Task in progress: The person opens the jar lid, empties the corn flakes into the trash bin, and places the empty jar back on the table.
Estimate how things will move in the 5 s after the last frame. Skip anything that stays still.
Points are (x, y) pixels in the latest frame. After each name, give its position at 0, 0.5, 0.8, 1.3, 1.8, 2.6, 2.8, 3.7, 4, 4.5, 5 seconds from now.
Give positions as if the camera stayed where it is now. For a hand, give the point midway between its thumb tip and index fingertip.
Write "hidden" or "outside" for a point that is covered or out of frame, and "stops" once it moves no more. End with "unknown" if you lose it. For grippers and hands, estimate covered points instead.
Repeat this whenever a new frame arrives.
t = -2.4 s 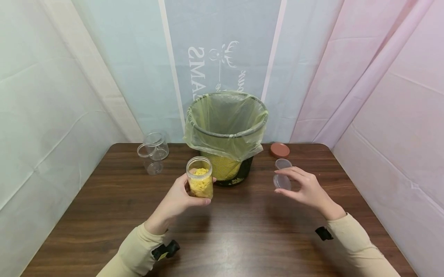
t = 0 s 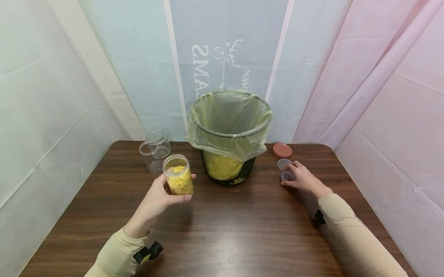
clear plastic jar: (178, 176) (179, 176) (178, 175) (178, 175) (178, 168) (182, 152) (182, 148) (180, 137) (181, 134) (182, 127) (184, 120)
left hand: (192, 186) (192, 186) (192, 185) (192, 185) (192, 179) (196, 162) (195, 159) (190, 150) (190, 146) (188, 138) (186, 128)
right hand: (288, 179) (288, 179) (288, 179) (288, 180) (290, 173) (290, 149) (289, 139) (273, 115) stops

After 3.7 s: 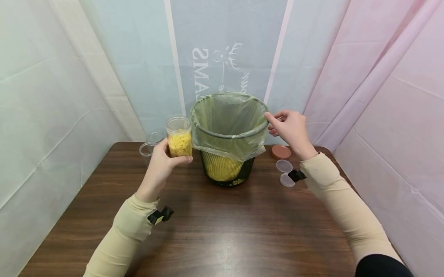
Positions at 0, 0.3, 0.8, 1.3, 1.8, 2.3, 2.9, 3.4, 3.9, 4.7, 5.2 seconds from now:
clear plastic jar: (180, 138) (181, 134) (182, 128) (184, 121) (187, 114) (191, 112) (193, 110) (195, 111) stops
left hand: (190, 150) (190, 147) (188, 139) (186, 129) (187, 119) (188, 115) (185, 110) (189, 109) stops

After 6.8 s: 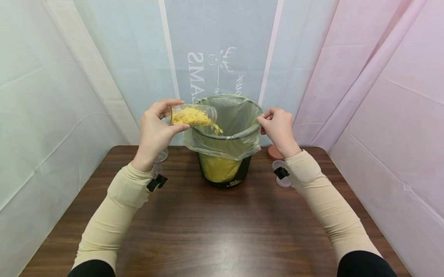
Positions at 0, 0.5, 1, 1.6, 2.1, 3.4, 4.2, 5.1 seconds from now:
clear plastic jar: (194, 116) (193, 114) (194, 114) (195, 116) (196, 116) (197, 114) (197, 111) (202, 109)
left hand: (188, 114) (188, 111) (189, 110) (191, 109) (191, 107) (189, 110) (192, 104) (202, 86)

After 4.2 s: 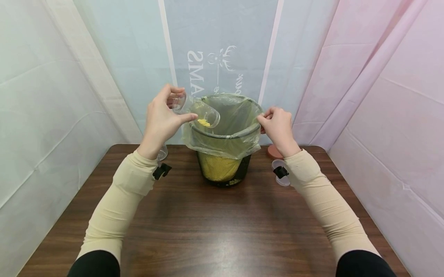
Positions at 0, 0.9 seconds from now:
left hand: (192, 103) (202, 85)

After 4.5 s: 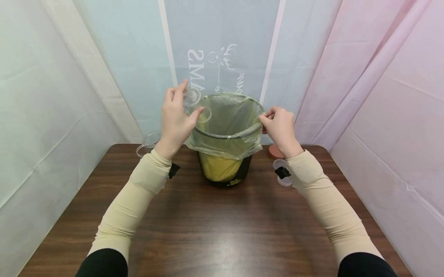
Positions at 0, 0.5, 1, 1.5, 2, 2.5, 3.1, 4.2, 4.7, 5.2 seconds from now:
clear plastic jar: (196, 105) (197, 107) (200, 107) (203, 109) (200, 109) (194, 106) (194, 113) (170, 128) (162, 137) (158, 148)
left hand: (198, 92) (196, 100) (194, 105) (193, 106) (192, 117) (189, 119) (190, 121) (177, 137) (173, 144) (171, 153)
right hand: (267, 117) (266, 117) (266, 115) (272, 114) (276, 121) (279, 128) (278, 140) (273, 156) (269, 167) (269, 173)

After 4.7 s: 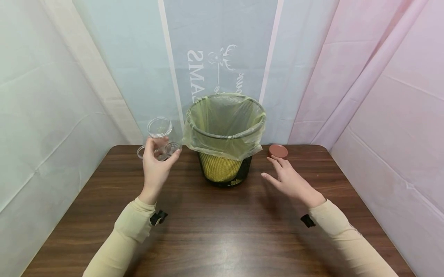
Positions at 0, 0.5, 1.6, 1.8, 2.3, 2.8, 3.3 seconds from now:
clear plastic jar: (162, 138) (159, 149) (154, 162) (152, 164) (148, 169) (145, 170) (144, 174)
left hand: (174, 145) (172, 154) (161, 170) (157, 172) (151, 176) (147, 177) (147, 181)
right hand: (269, 167) (269, 173) (274, 181) (276, 182) (281, 184) (286, 184) (287, 184)

